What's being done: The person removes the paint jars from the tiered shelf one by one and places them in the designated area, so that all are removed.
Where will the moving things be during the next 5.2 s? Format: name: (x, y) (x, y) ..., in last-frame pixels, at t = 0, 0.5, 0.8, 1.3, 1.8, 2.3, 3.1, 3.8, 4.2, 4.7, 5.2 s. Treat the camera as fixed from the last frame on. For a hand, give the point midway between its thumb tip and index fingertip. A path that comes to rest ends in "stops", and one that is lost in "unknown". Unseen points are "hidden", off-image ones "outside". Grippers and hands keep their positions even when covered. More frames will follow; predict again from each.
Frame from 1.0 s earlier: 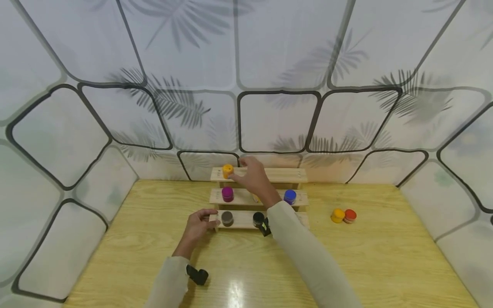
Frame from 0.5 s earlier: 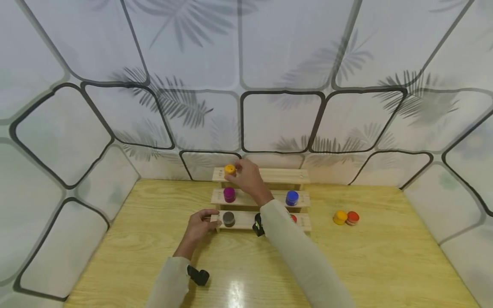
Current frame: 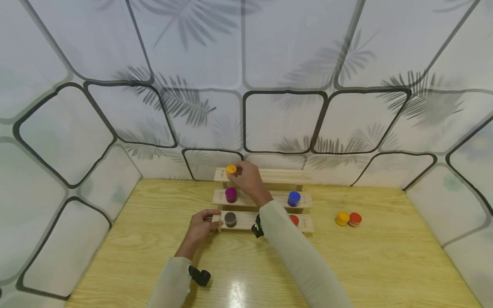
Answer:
orange-yellow paint jar: (232, 172) (233, 170) (233, 171) (232, 174) (239, 176) (250, 177) (273, 183) (297, 190) (308, 194) (326, 201) (337, 206)
right hand: (231, 173) (233, 172) (233, 171) (233, 175) (238, 178) (248, 179) (272, 184) (296, 192) (308, 196) (326, 203) (337, 207)

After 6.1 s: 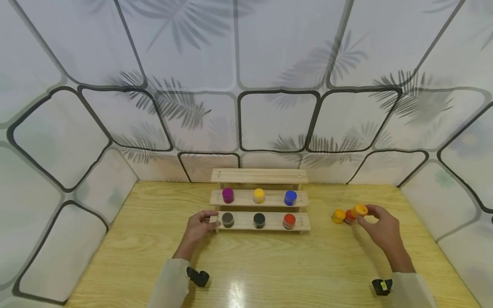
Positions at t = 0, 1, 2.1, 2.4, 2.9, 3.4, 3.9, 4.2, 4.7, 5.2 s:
right hand: (360, 212) (367, 217) (362, 218) (362, 215) (355, 208) (339, 200) (320, 201) (309, 200) (293, 199) (290, 199)

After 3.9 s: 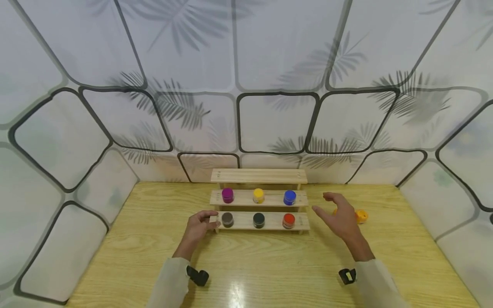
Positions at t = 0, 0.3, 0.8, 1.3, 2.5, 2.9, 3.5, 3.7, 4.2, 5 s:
blue paint jar: (290, 198) (290, 198) (290, 198) (290, 198) (300, 197) (311, 200) (321, 208) (325, 213) (336, 217) (341, 225)
right hand: (319, 200) (308, 199) (292, 198) (289, 199) (299, 198) (311, 201) (321, 209) (325, 213) (335, 218) (340, 227)

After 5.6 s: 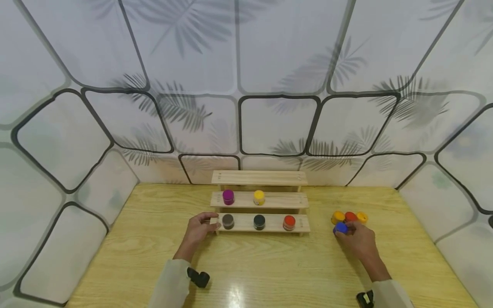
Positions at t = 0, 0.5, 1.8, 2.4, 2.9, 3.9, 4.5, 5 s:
right hand: (342, 230) (342, 229) (337, 207) (314, 193) (290, 190) (261, 193) (258, 196) (259, 197)

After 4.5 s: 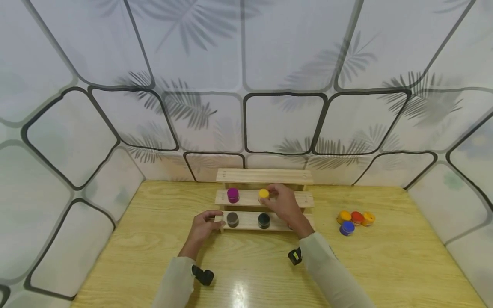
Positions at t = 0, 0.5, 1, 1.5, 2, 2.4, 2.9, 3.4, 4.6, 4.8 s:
light yellow paint jar: (263, 195) (265, 196) (271, 197) (284, 200) (301, 203) (312, 204) (328, 210) (344, 216) (367, 224) (366, 226)
right hand: (263, 194) (264, 196) (271, 196) (283, 201) (300, 203) (311, 203) (327, 208) (343, 214) (367, 223) (366, 226)

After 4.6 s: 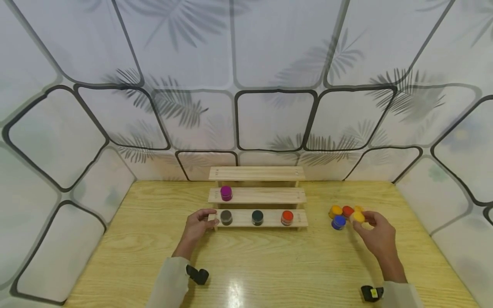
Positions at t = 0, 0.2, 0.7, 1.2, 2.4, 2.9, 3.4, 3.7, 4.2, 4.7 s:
right hand: (357, 217) (357, 219) (352, 220) (350, 222) (355, 202) (337, 193) (320, 187) (308, 185) (289, 187) (270, 188)

